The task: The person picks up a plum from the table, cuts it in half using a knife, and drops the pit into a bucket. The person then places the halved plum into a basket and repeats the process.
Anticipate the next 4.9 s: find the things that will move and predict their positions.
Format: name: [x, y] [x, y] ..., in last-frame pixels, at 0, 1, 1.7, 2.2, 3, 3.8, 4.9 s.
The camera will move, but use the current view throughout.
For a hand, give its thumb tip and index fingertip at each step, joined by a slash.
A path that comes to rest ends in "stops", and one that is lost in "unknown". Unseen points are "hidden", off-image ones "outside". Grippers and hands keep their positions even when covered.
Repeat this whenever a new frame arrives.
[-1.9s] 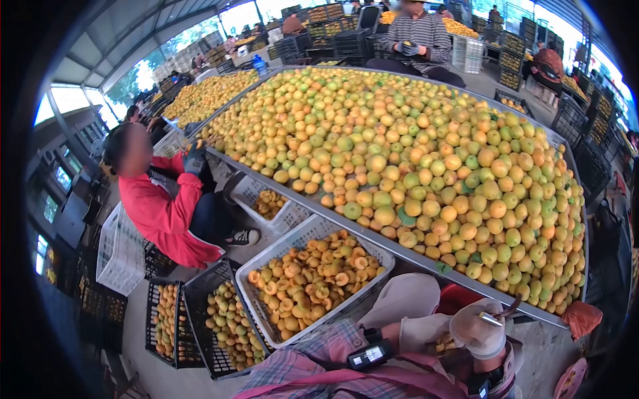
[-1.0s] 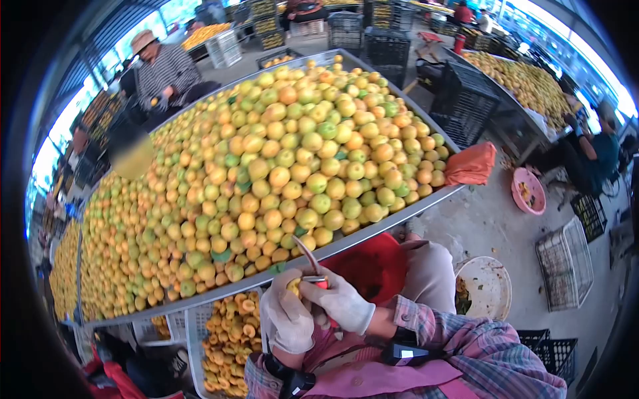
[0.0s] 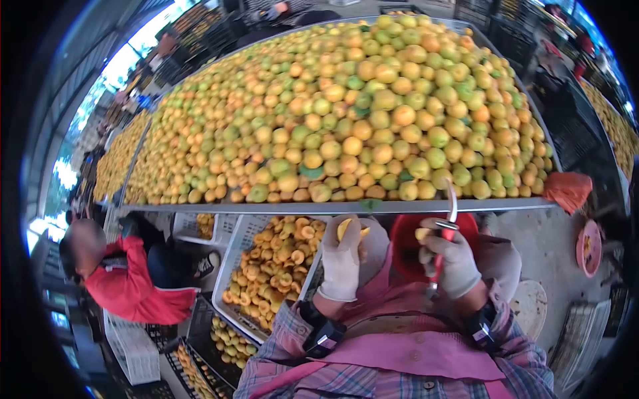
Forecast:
red-handled curved knife: [448, 229] [489, 247] [527, 244] [494, 212] [445, 221] [441, 221] [459, 207]
orange-yellow plum: hidden hidden [411, 114] [434, 179] [378, 208] [408, 222] [433, 227]
left hand: [357, 228]/[357, 223] [364, 158]/[359, 150] [421, 122]/[402, 107] [437, 189]/[430, 164] [359, 214]/[390, 196] [397, 233]/[413, 201] [444, 245]/[429, 206]
right hand: [430, 239]/[424, 227] [489, 246]/[477, 251] [528, 242]/[515, 247] [494, 210]/[476, 204] [447, 222]/[432, 196] [437, 228]/[435, 191] [467, 217]/[443, 201]

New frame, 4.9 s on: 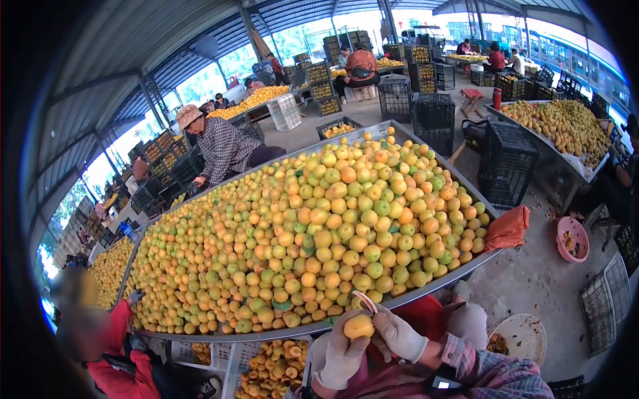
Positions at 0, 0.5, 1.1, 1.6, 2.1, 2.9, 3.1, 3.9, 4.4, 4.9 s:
red-handled curved knife: [373, 309] [386, 321] [376, 330] [378, 332] [382, 335] [385, 333] [380, 334] [377, 331] [378, 343] [382, 339]
orange-yellow plum: [358, 327] [354, 325] [352, 326] [357, 326] [361, 325] [363, 325] [358, 325] [356, 324] [360, 334] [363, 351]
left hand: [368, 336]/[355, 314] [350, 334]/[356, 311] [351, 336]/[356, 312] [367, 337]/[367, 312] [365, 332]/[369, 313] [379, 333]/[366, 312] [366, 333]/[362, 312] [374, 331]/[356, 315] [374, 336]/[361, 327] [377, 354]/[367, 346]
right hand: [377, 314]/[364, 308] [385, 320]/[385, 333] [370, 342]/[374, 332] [370, 344]/[377, 331] [371, 340]/[378, 330] [372, 339]/[375, 326] [366, 341]/[370, 329] [366, 340]/[371, 327] [363, 352]/[353, 320] [368, 368]/[351, 344]

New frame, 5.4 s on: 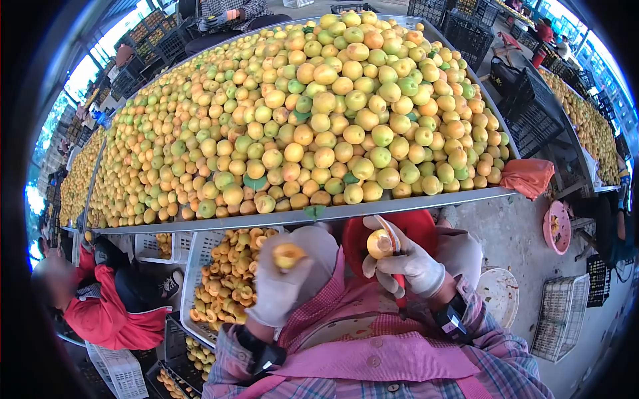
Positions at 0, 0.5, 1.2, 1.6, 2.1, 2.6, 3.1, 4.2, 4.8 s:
red-handled curved knife: [395, 251] [367, 271] [420, 230] [445, 223] [396, 245] [434, 204] [430, 208] [352, 236] [361, 236]
orange-yellow plum: [379, 244] [356, 261] [328, 246] [347, 247] [361, 256] [376, 265] [372, 273] [334, 239] [347, 240]
left hand: [308, 262]/[289, 241] [347, 263]/[350, 247] [332, 251]/[334, 230] [373, 262]/[364, 241] [373, 257]/[365, 245] [399, 271]/[387, 265] [390, 292]/[389, 272] [336, 241]/[330, 231] [341, 236]/[342, 232]
right hand: [384, 268]/[369, 224] [351, 278]/[342, 227] [407, 221]/[397, 245] [400, 203]/[401, 228] [375, 236]/[381, 241] [413, 197]/[414, 237] [406, 208]/[408, 243] [340, 245]/[336, 238] [352, 253]/[348, 240]

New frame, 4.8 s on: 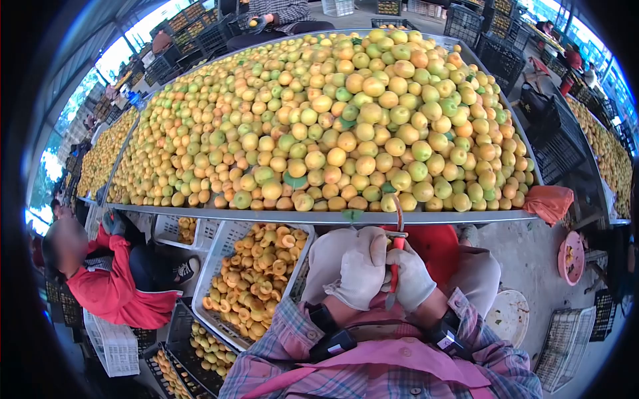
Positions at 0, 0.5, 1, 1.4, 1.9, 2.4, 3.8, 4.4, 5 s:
red-handled curved knife: [398, 240] [410, 237] [437, 238] [385, 172] [357, 167] [381, 200] [410, 249] [409, 251] [420, 251]
orange-yellow plum: [385, 242] [352, 239] [268, 254] hidden hidden hidden hidden hidden hidden
green-yellow plum: hidden hidden hidden hidden [366, 149] [354, 209] [381, 261] [385, 254] [399, 256]
left hand: [381, 238]/[381, 235] [344, 232]/[341, 223] [268, 256]/[263, 256] [277, 240]/[284, 239] [297, 224]/[308, 220] [364, 226]/[350, 189] [376, 266]/[388, 245] [397, 262]/[393, 239] [418, 263]/[408, 243]
right hand: [388, 255]/[385, 243] [403, 256]/[386, 239] [425, 245]/[422, 238] [380, 177]/[383, 166] [360, 175]/[366, 156] [371, 199]/[358, 204] [420, 257]/[396, 241] [403, 258]/[412, 223] [414, 258]/[419, 229]

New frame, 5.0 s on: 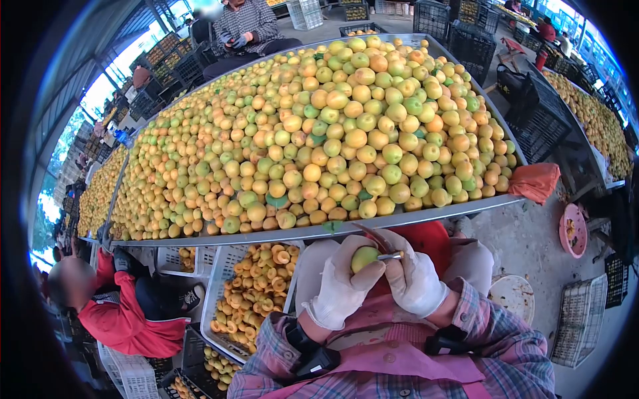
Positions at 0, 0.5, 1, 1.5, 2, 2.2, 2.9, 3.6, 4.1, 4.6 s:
red-handled curved knife: [387, 253] [392, 251] [400, 248] [396, 249] [419, 245] [424, 253] [416, 265] [414, 260] [417, 263] [410, 262]
green-yellow plum: [365, 261] [364, 254] [373, 260] [366, 262] [392, 253] [400, 253] [399, 254] [396, 247] [400, 247] [393, 247]
left hand: [384, 265]/[375, 247] [378, 266]/[368, 237] [387, 266]/[391, 248] [385, 261]/[390, 258] [393, 261]/[396, 247] [396, 261]/[403, 237] [406, 265]/[404, 240] [409, 261]/[401, 236] [416, 269]/[403, 235] [410, 261]/[395, 235]
right hand: [382, 261]/[384, 233] [403, 241]/[402, 285] [409, 245]/[384, 240] [402, 248]/[380, 244] [422, 250]/[412, 233] [428, 259]/[422, 234] [411, 274]/[422, 238] [405, 270]/[418, 230] [404, 270]/[419, 229] [400, 268]/[414, 226]

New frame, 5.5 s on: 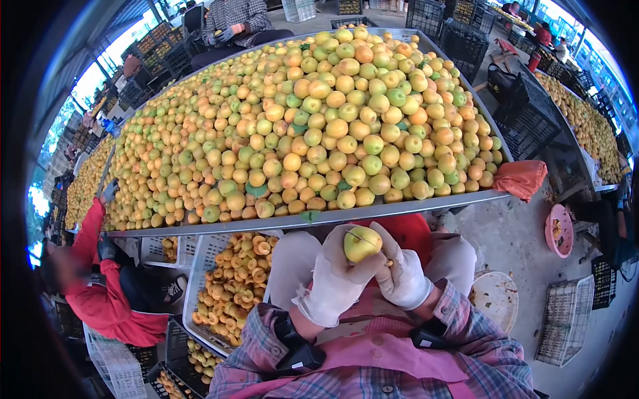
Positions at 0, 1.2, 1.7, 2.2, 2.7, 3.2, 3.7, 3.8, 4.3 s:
red-handled curved knife: [387, 261] hidden hidden hidden hidden [381, 269] [406, 240] [435, 237] [474, 244]
green-yellow plum: [362, 244] [363, 278] [365, 287] [363, 255] [365, 254] [362, 249] [355, 249] [358, 255] [368, 271]
left hand: [384, 261]/[363, 235] [377, 283]/[367, 267] [382, 296]/[377, 274] [373, 265]/[367, 249] [371, 261]/[366, 246] [366, 255]/[368, 241] [359, 259]/[370, 235] [360, 265]/[374, 238] [358, 248]/[387, 261]
right hand: [369, 266]/[379, 224] [366, 305]/[349, 265] [370, 311]/[352, 272] [363, 277]/[368, 235] [372, 270]/[373, 235] [372, 268]/[375, 236] [398, 241]/[389, 249] [419, 230]/[415, 249] [444, 228]/[448, 232]

